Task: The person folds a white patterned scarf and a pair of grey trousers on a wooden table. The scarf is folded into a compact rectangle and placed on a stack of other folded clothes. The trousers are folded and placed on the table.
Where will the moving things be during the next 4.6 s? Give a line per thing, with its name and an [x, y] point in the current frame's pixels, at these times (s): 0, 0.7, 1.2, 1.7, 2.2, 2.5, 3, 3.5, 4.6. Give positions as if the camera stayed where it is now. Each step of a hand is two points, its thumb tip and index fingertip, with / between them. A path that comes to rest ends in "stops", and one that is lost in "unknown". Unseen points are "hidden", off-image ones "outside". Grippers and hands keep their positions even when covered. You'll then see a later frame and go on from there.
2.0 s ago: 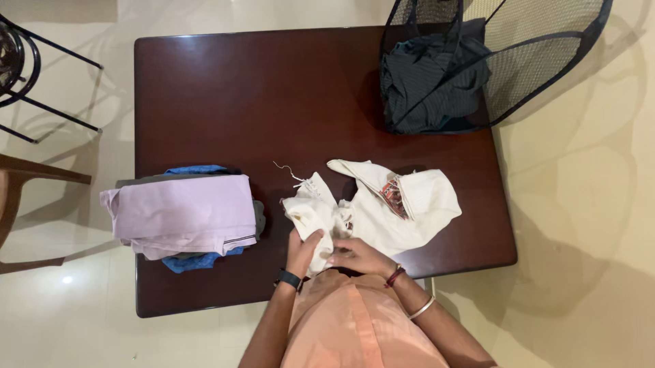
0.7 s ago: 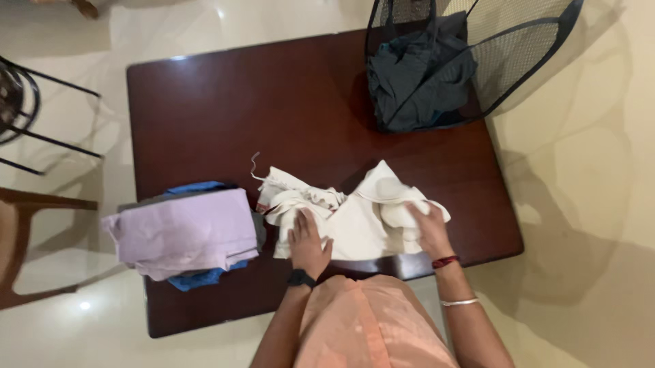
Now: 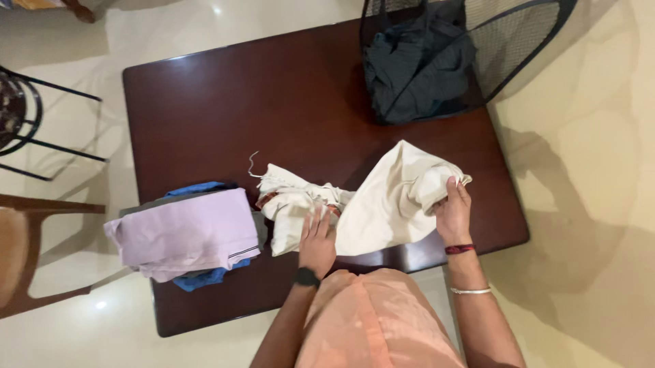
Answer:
white patterned scarf: [363, 210] [360, 215] [356, 214] [350, 210] [348, 207] [340, 214] [338, 219] [344, 220] [325, 210]
left hand: [329, 239]/[331, 233] [327, 260]/[329, 253] [295, 241]/[270, 222] [309, 242]/[299, 238] [314, 248]/[302, 247] [340, 249]/[323, 230] [318, 223]/[322, 220] [282, 219]/[287, 216] [334, 218]/[331, 210]
right hand: [453, 181]/[443, 175] [343, 247]/[334, 231] [380, 227]/[383, 219] [417, 196]/[407, 190] [377, 216]/[382, 214] [371, 214]/[380, 214] [369, 233]/[383, 224] [423, 185]/[424, 175] [344, 229]/[340, 218]

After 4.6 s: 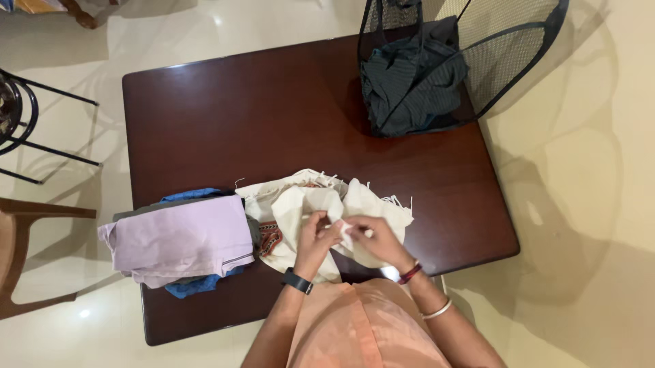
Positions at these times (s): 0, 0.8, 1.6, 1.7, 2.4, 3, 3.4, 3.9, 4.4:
white patterned scarf: [327, 215] [330, 217] [343, 216] [349, 215] [380, 175] [348, 195] stops
stack of folded clothes with lilac top: [179, 240] [179, 240] [179, 240] [179, 240] [179, 240] [179, 240] [179, 240] [186, 219] [187, 218]
left hand: [336, 223]/[334, 215] [307, 225]/[302, 207] [278, 224]/[275, 208] [279, 222]/[278, 207] [316, 188]/[302, 173] [315, 262]/[322, 242] [291, 254]/[297, 251] [204, 237]/[210, 247] [201, 231]/[210, 245]
right hand: [346, 233]/[343, 223] [391, 199]/[388, 195] [448, 186]/[443, 176] [464, 182]/[456, 170] [537, 145]/[529, 139] [401, 196]/[392, 179] [354, 236]/[344, 215] stops

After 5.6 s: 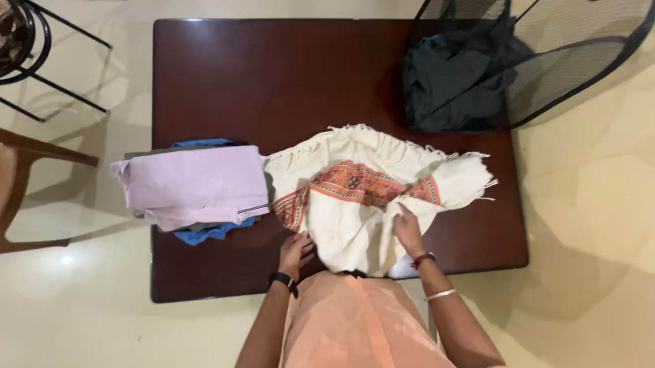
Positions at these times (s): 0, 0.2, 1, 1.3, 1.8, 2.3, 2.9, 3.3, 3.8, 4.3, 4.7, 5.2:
white patterned scarf: [363, 194] [369, 195] [392, 195] [400, 200] [441, 197] [460, 202] [444, 206] [423, 207] [377, 208] [371, 211] stops
left hand: [305, 234]/[304, 234] [316, 221]/[310, 214] [335, 248]/[308, 229] [316, 238]/[298, 223] [299, 208]/[301, 203] [284, 234]/[285, 223] [262, 223]/[264, 216] [277, 245]/[274, 237] [339, 244]/[343, 231] [373, 244]/[373, 236] [351, 258]/[348, 238] [350, 273]/[353, 254]
right hand: [395, 215]/[393, 202] [451, 202]/[441, 199] [516, 210]/[501, 204] [551, 211]/[533, 208] [652, 214]/[641, 204] outside outside/[653, 199] [621, 210]/[603, 203] [393, 238]/[386, 217] [375, 237]/[380, 239] [404, 232]/[404, 228] [452, 207]/[453, 212]

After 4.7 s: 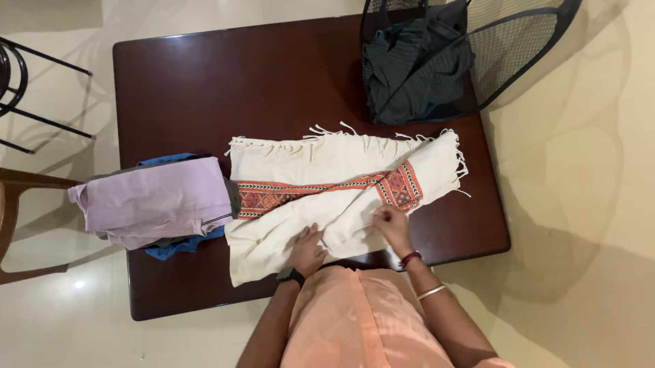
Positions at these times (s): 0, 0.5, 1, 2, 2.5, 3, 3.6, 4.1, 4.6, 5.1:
white patterned scarf: [336, 199] [339, 198] [341, 199] [317, 205] [321, 209] [323, 209] [323, 208] [323, 206] [328, 204] [345, 200]
left hand: [326, 249]/[322, 229] [326, 264]/[329, 245] [326, 260]/[327, 246] [325, 226]/[331, 227] [332, 223]/[339, 227] [309, 220]/[316, 219] [346, 234]/[350, 232] [320, 272]/[317, 239] [316, 257]/[318, 248] [285, 231]/[283, 226]
right hand: [374, 218]/[374, 214] [420, 189]/[422, 194] [436, 187]/[438, 184] [336, 248]/[324, 229] [348, 231]/[350, 225] [416, 209]/[414, 204] [384, 227]/[380, 201] [388, 209]/[398, 188] [350, 228]/[350, 219] [497, 193]/[501, 190]

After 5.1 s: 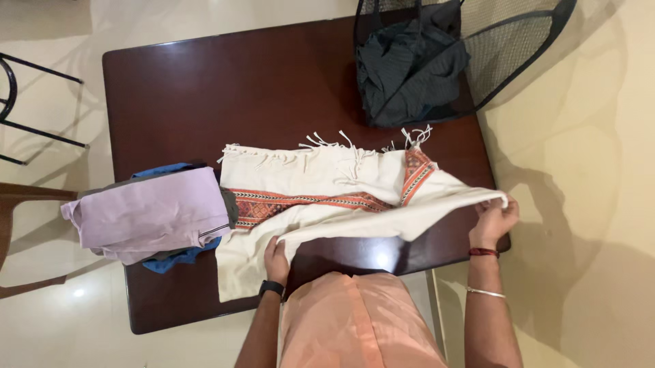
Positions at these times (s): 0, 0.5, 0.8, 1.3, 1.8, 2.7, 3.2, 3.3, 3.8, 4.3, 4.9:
white patterned scarf: [343, 204] [326, 202] [331, 209] [335, 202] [346, 200] [344, 206] [351, 208] stops
left hand: [283, 237]/[281, 232] [313, 245]/[318, 235] [327, 247]/[325, 240] [280, 255]/[280, 226] [241, 247]/[247, 226] [249, 225]/[245, 222] [260, 242]/[251, 230] [247, 233]/[243, 225] [247, 241]/[248, 228] [230, 225]/[232, 218] [151, 225]/[146, 226]
right hand: [495, 195]/[499, 193] [395, 212]/[411, 189] [342, 252]/[346, 242] [375, 229]/[375, 226] [406, 215]/[409, 210] [412, 235]/[412, 221] [428, 223]/[442, 216] [428, 243]/[448, 224] [472, 212]/[472, 205] [496, 209]/[494, 207] [594, 179]/[582, 177]

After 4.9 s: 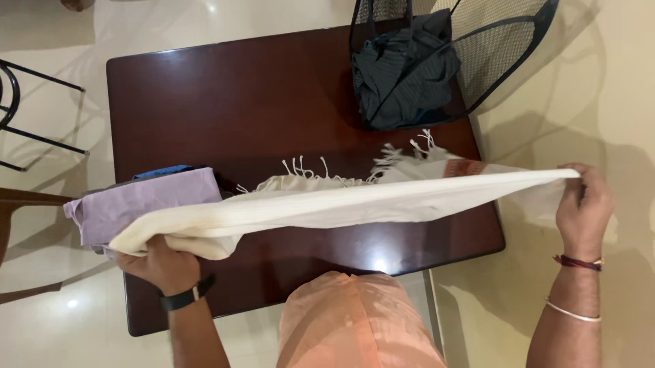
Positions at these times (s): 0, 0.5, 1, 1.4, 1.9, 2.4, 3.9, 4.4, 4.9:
white patterned scarf: [348, 202] [340, 214] [359, 200] [346, 206] [326, 211] [329, 210] [320, 214] stops
left hand: [150, 223]/[145, 224] [118, 239]/[119, 241] [162, 216]/[163, 204] [290, 223]/[284, 207] [315, 220]/[328, 215] [319, 224]/[335, 222] [289, 219]/[300, 212] [293, 227]/[307, 214] [259, 216]/[274, 210]
right hand: [576, 177]/[564, 176] [569, 187]/[581, 187] [569, 164]/[571, 170] [416, 179]/[415, 175] [349, 220]/[348, 201] [335, 231]/[339, 215] [364, 257]/[375, 249] [362, 278]/[359, 230] [384, 244]/[386, 241]

